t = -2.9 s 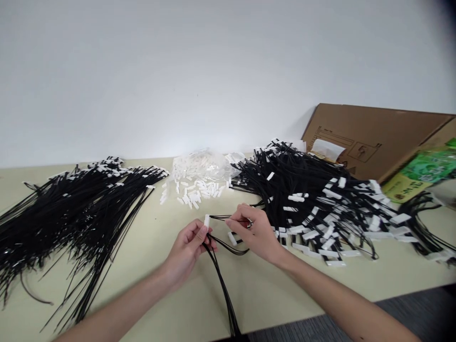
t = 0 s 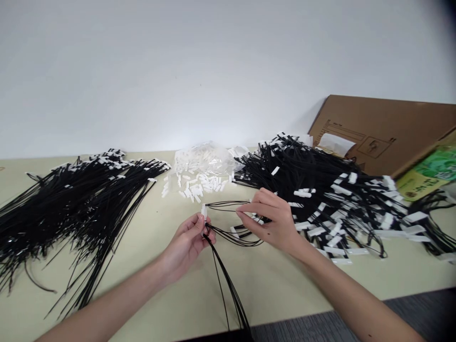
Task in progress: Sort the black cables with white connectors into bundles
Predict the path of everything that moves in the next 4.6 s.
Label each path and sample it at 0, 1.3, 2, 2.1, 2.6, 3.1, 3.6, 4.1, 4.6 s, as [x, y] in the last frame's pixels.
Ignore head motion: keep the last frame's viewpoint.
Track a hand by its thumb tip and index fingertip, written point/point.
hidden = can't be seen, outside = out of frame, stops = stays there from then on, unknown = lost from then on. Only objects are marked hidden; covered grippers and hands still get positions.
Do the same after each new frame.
black cable bundle with white connectors: [214, 231] [215, 232] [216, 233] [217, 235] [221, 242] [222, 244] [223, 246] [216, 234] [210, 237]
left hand: [206, 217]/[209, 224] [206, 217]/[210, 225] [207, 217]/[211, 227] [209, 219]/[212, 229] [216, 226]/[217, 238] [218, 228]/[218, 239] [219, 229]/[219, 241] [211, 220]/[214, 227] [208, 218]/[210, 219]
right hand: [242, 213]/[239, 214] [243, 210]/[240, 211] [237, 213]/[236, 215] [235, 214]/[235, 218] [232, 224]/[230, 227] [231, 227]/[229, 232] [231, 227]/[233, 235] [226, 231]/[217, 221] [220, 243]/[210, 247]

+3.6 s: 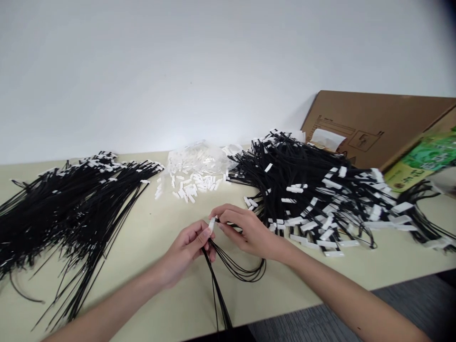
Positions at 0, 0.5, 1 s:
black cable bundle with white connectors: [215, 246] [208, 234] [202, 237]
left hand: [211, 229]/[211, 241] [203, 220]/[206, 227] [200, 218]/[203, 219]
right hand: [223, 226]/[225, 235] [218, 231]/[209, 221] [212, 243]/[202, 247]

